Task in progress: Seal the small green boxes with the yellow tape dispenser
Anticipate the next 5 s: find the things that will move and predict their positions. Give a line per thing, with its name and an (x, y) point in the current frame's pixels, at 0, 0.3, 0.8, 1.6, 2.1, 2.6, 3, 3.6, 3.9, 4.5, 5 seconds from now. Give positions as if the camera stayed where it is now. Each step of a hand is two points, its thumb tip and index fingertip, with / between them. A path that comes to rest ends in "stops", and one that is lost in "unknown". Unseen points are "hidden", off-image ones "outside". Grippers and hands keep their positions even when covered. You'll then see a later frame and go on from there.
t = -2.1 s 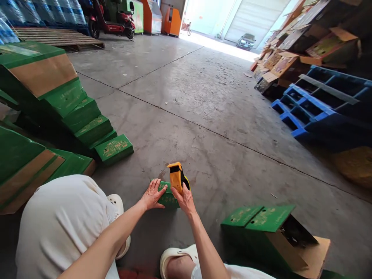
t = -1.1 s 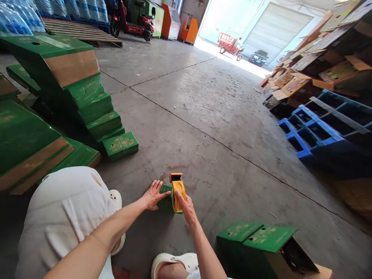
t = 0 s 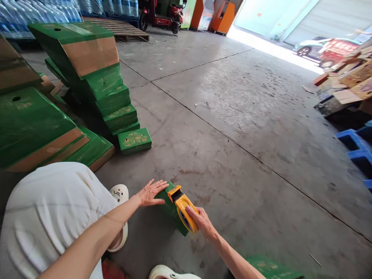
yellow tape dispenser: (184, 209) (182, 209) (183, 206) (176, 199) (178, 198) (175, 199) (201, 194) (197, 199) stops
left hand: (164, 200)/(169, 184) (167, 198)/(169, 180) (159, 211)/(175, 187) (159, 211)/(174, 184) (166, 206)/(167, 179) (168, 209)/(176, 184) (166, 209)/(175, 189) (167, 212)/(175, 190) (166, 222)/(180, 193) (166, 219)/(179, 194) (161, 217)/(181, 194)
right hand: (186, 206)/(184, 218) (183, 206)/(183, 218) (184, 205)/(184, 217) (177, 197)/(177, 208) (181, 193)/(180, 207) (175, 195)/(173, 206) (195, 201)/(201, 199) (186, 214)/(185, 201) (185, 214)/(184, 204) (181, 221)/(185, 206) (182, 217)/(184, 203)

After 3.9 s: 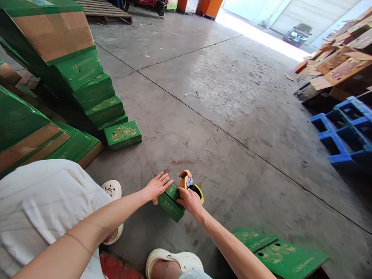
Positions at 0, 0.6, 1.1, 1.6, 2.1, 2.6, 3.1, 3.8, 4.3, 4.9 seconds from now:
yellow tape dispenser: (191, 186) (191, 186) (191, 187) (190, 185) (189, 186) (184, 177) (174, 192) (172, 193) (170, 192) (168, 193)
left hand: (162, 210)/(174, 182) (161, 206)/(173, 183) (157, 206)/(175, 183) (158, 206)/(174, 186) (160, 208)/(173, 188) (159, 207)/(172, 187) (161, 206)/(169, 189) (153, 171)/(155, 175) (162, 178)/(160, 179) (162, 176)/(158, 179)
right hand: (179, 201)/(178, 192) (176, 207)/(178, 194) (176, 204)/(178, 191) (179, 193)/(178, 188) (176, 199)/(177, 186) (183, 189)/(187, 172) (176, 198)/(171, 181) (175, 199)/(167, 184) (173, 199)/(167, 184) (165, 187)/(165, 186)

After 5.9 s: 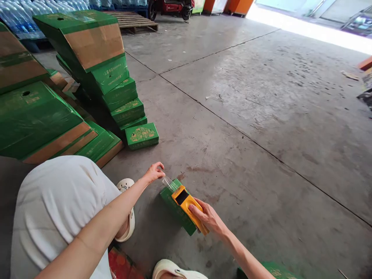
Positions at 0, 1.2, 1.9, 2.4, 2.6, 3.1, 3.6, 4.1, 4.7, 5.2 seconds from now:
yellow tape dispenser: (190, 208) (185, 206) (186, 206) (184, 203) (185, 200) (196, 216) (195, 217) (191, 217) (211, 238) (209, 238)
small green box: (178, 206) (178, 206) (178, 206) (182, 209) (182, 210) (181, 209) (181, 209) (184, 210) stops
left hand: (167, 175)/(163, 169) (168, 183)/(168, 175) (162, 203)/(182, 184) (165, 206)/(180, 186) (165, 206)/(179, 185) (165, 205)/(180, 185) (164, 206)/(181, 186) (171, 213)/(187, 191) (170, 214)/(186, 191) (174, 219)/(191, 197)
right hand: (190, 203)/(185, 201) (184, 200)/(183, 201) (185, 200)/(184, 202) (181, 195)/(182, 203) (178, 188)/(179, 197) (191, 207)/(190, 214) (189, 208)/(189, 215) (188, 210)/(188, 215) (207, 231)/(202, 227) (204, 230)/(201, 231)

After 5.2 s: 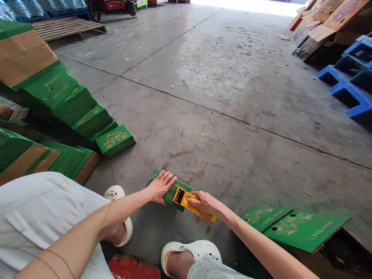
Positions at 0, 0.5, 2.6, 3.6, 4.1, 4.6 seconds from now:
yellow tape dispenser: (195, 205) (211, 212) (199, 211) (218, 211) (186, 190) (173, 233)
left hand: (166, 202)/(175, 178) (172, 204)/(180, 182) (180, 213)/(190, 189) (163, 170)/(160, 163) unknown
right hand: (188, 199)/(189, 202) (202, 208)/(200, 207) (192, 203)/(193, 202) (212, 204)/(211, 206) (179, 178)/(177, 176) (173, 216)/(173, 204)

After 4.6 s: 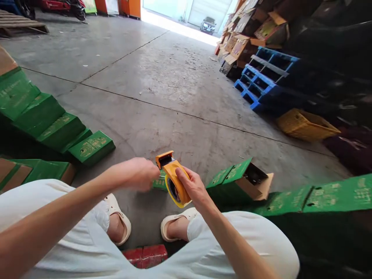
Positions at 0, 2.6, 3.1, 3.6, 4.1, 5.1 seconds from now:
yellow tape dispenser: (176, 181) (174, 197) stops
left hand: (156, 176)/(156, 173) (147, 164)/(148, 165) (146, 164)/(148, 166) (146, 164)/(148, 165) (145, 162)/(147, 164) (146, 166)/(148, 168)
right hand: (175, 167)/(171, 169) (169, 193)/(167, 190) (168, 200)/(169, 195) (166, 196)/(168, 193) stops

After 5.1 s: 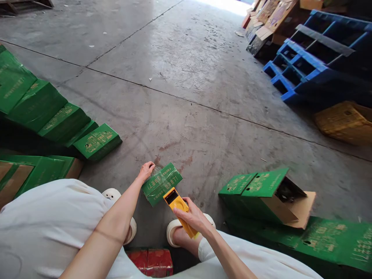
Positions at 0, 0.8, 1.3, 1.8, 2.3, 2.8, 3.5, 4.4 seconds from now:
yellow tape dispenser: (181, 212) (181, 209) (181, 208) (182, 210) (180, 210) (178, 207) (163, 181) hidden
small green box: (162, 184) (164, 185) (164, 184) (162, 186) (166, 185) (165, 183) (160, 170) (157, 176)
left hand: (154, 166)/(155, 168) (163, 168)/(163, 167) (160, 180)/(160, 169) (145, 183)/(139, 181) (155, 187)/(156, 172) (162, 194)/(161, 174) (151, 180)/(155, 160) (152, 178)/(154, 160)
right hand: (175, 209)/(178, 202) (174, 206)/(178, 203) (173, 204)/(177, 203) (172, 205)/(177, 204) (172, 206)/(176, 206) (171, 204)/(174, 204) (157, 178)/(158, 176) unknown

